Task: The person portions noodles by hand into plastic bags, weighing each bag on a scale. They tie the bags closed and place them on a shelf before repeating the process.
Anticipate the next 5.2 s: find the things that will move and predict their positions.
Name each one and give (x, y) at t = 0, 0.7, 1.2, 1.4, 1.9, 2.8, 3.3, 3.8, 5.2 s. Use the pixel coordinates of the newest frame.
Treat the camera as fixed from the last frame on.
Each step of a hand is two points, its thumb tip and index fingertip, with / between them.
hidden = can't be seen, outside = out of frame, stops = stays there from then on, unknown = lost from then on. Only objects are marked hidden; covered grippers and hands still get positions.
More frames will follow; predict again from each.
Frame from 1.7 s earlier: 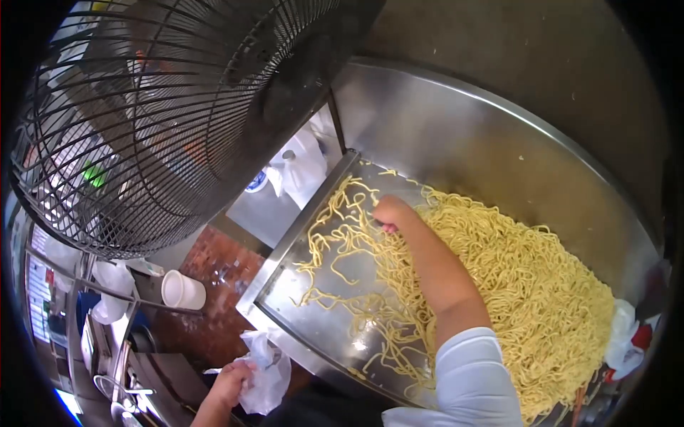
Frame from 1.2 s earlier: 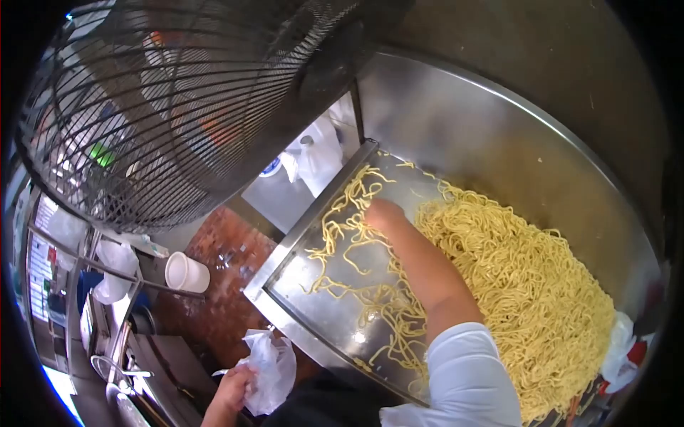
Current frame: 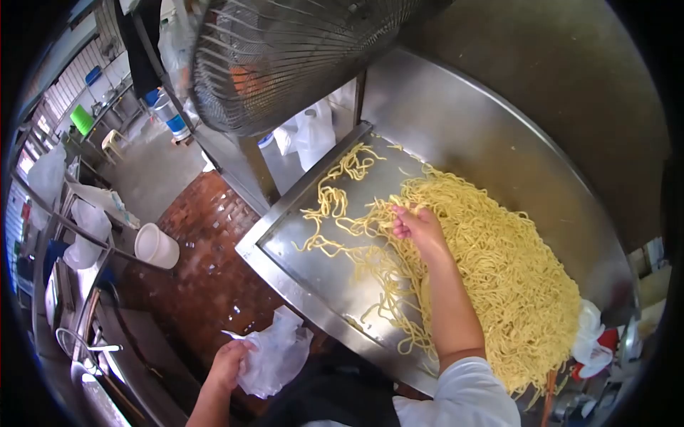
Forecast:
clear plastic bag: (274, 353) (331, 395) (367, 406) (371, 411) (369, 420) (451, 414) (449, 381) (473, 367) (477, 374)
left hand: (247, 346)/(253, 348) (316, 376)/(315, 377) (359, 400)/(357, 397) (363, 407)/(361, 403) (359, 412)/(358, 410) (499, 386)/(498, 378) (400, 343)/(402, 338) (413, 304)/(427, 307) (430, 336)/(447, 347)
right hand: (399, 205)/(394, 212) (577, 367)/(572, 365) (605, 342)/(603, 343) (585, 342)/(582, 343) (582, 337)/(581, 337) (496, 406)/(502, 384) (527, 379)/(529, 368) (539, 348)/(535, 347) (504, 173)/(503, 161)

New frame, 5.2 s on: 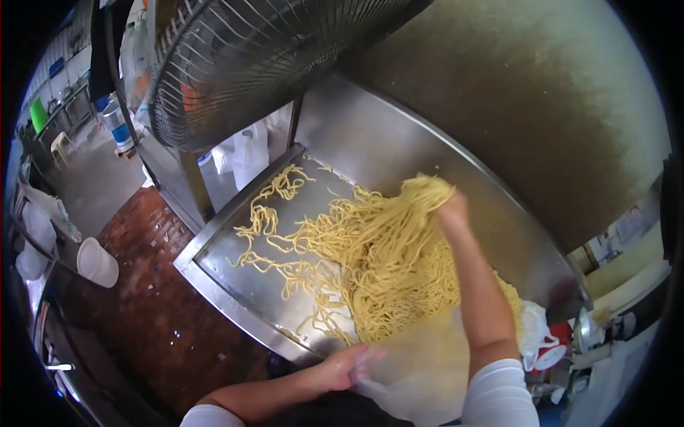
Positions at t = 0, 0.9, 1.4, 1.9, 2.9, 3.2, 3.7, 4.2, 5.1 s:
clear plastic bag: (419, 374) (382, 351) (351, 360) (313, 336) (314, 310) (315, 309) (360, 329) (306, 322) (306, 324)
portion of yellow noodles: (411, 219) (392, 285) (337, 335) (314, 339) (311, 314) (314, 314) (371, 334) (311, 323) (303, 320)
left hand: (366, 342)/(384, 352) (354, 275)/(362, 279) (317, 297)/(316, 302) (364, 274)/(363, 274) (381, 335)/(379, 319) (358, 330)/(358, 317) (408, 349)/(412, 342) (279, 312)/(274, 304) (288, 305)/(290, 301)
right hand: (424, 188)/(423, 178) (391, 290)/(391, 281) (347, 324)/(344, 311) (285, 342)/(281, 327) (304, 336)/(306, 326) (364, 369)/(356, 355) (472, 269)/(468, 265) (506, 282)/(513, 278) (342, 341)/(338, 316)

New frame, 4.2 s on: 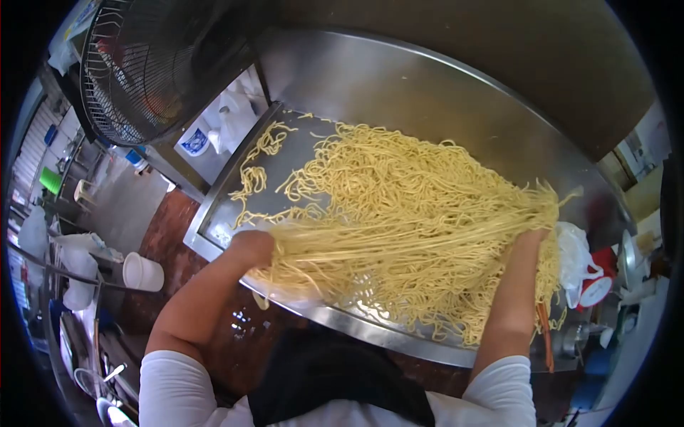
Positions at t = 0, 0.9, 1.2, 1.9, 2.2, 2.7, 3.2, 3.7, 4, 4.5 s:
clear plastic bag: (294, 267) (265, 262) (211, 215) (256, 241) (256, 245) (253, 245) (257, 240) (269, 242) (303, 249) (293, 257)
portion of yellow noodles: (299, 267) (282, 263) (276, 259) (258, 245) (262, 250) (256, 247) (263, 241) (272, 242) (308, 249) (293, 259)
left hand: (262, 259)/(261, 253) (240, 244)/(252, 243) (237, 243)/(286, 192) (209, 259)/(232, 237) (226, 253)/(251, 234) (219, 248)/(246, 218) (207, 277)/(232, 252) (219, 270)/(246, 250) (247, 258)/(279, 232) (339, 271)/(318, 247)
right hand: (528, 197)/(536, 192) (339, 283)/(332, 256) (257, 255)/(252, 236) (344, 211)/(345, 198) (350, 230)/(356, 215) (285, 251)/(286, 248) (345, 174)/(342, 176) (369, 153)/(372, 151) (494, 192)/(493, 190) (555, 221)/(559, 210)

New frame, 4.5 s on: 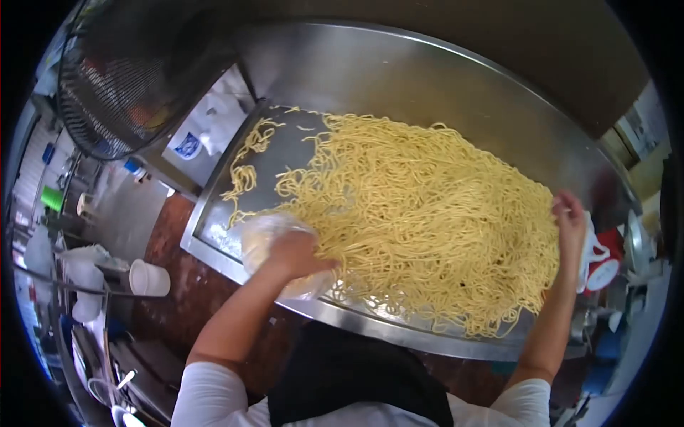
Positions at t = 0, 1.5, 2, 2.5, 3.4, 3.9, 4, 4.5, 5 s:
clear plastic bag: (282, 254) (281, 256) (265, 260) (249, 265) (276, 261) (290, 262) (286, 262) (276, 265) (267, 262)
portion of yellow noodles: (282, 256) (289, 245) (273, 261) (252, 261) (277, 262) (289, 260) (283, 257) (275, 265) (272, 256)
left hand: (329, 266)/(308, 242) (248, 261)/(254, 252) (180, 253)/(202, 241) (143, 243)/(189, 216) (324, 246)/(329, 246) (267, 267)/(258, 262) (248, 270)/(242, 267) (214, 250)/(218, 227) (152, 232)/(194, 219)
right hand: (556, 203)/(559, 191) (455, 187)/(460, 165) (302, 263)/(304, 232) (223, 240)/(233, 229) (286, 223)/(290, 219) (363, 210)/(377, 221) (377, 201)/(389, 215) (298, 247)/(300, 242) (300, 276)/(299, 259)

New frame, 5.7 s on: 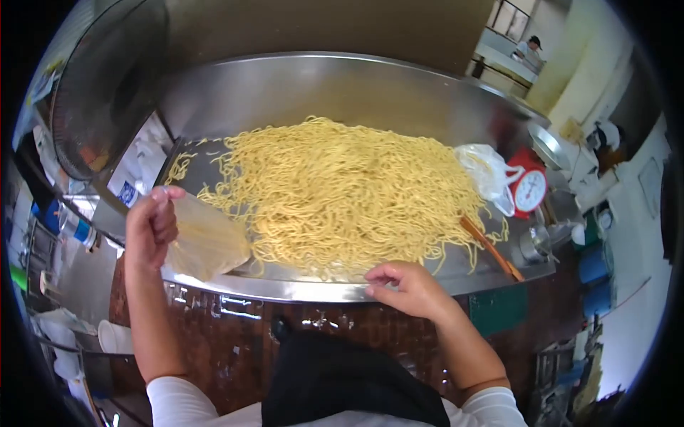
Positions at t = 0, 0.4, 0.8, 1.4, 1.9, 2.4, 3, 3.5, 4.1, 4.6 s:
clear plastic bag: (203, 239) (354, 222) (569, 141) (560, 127) (555, 135) stops
pair of long wooden chopsticks: (492, 249) (492, 249) (492, 249) (492, 249) (492, 249) (479, 242) (512, 199) (438, 210) (414, 218) (422, 236)
large pile of yellow noodles: (342, 197) (342, 197) (342, 197) (342, 197) (342, 197) (349, 210) (325, 207) (311, 208) (311, 201) (313, 206)
portion of yellow noodles: (208, 249) (350, 264) (504, 172) (552, 136) (547, 142) stops
left hand: (154, 189)/(173, 194) (335, 25)/(376, 75) (599, 151)/(588, 151) (437, 222)/(419, 221) (390, 239)/(359, 225) (308, 213)/(297, 207) (196, 207)/(194, 210) (322, 182)/(322, 178) (226, 168)/(223, 167) (367, 144)/(360, 141)
right hand: (368, 286)/(369, 274) (388, 277)/(404, 201) (516, 159)/(515, 146) (570, 100)/(564, 104) (580, 130)/(584, 123) (484, 232)/(483, 208) (538, 188)/(527, 182) (451, 202)/(446, 196) (419, 201)/(411, 200) (445, 229)/(437, 221)

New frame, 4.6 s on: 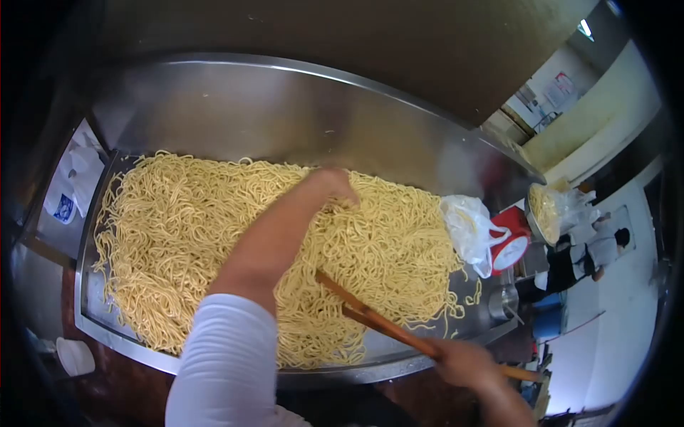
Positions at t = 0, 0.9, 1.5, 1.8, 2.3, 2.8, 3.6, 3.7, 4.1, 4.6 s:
pair of long wooden chopsticks: (406, 334) (477, 310) (455, 304) (397, 273) (357, 277) (463, 269) hidden hidden hidden (471, 298)
large pile of yellow noodles: (273, 256) (302, 268) (286, 267) (251, 267) (262, 260) (320, 273) (374, 266) (378, 265) (382, 271) (421, 281)
left hand: (353, 208)/(341, 194) (350, 201)/(329, 196) (227, 235)/(203, 224) (249, 302)/(231, 286) (184, 240)/(173, 245) (338, 336)/(312, 310) (400, 300)/(388, 282) (399, 300)/(389, 282) (400, 299)/(389, 285) (463, 281)/(451, 271)
right hand: (442, 358)/(432, 342) (501, 341)/(495, 329) (499, 338)/(491, 316) (377, 275)/(372, 266) (405, 320)/(396, 303) (471, 304)/(476, 281) (436, 220)/(433, 216) (433, 219)/(430, 216) (430, 223)/(427, 222) (531, 213)/(526, 202)

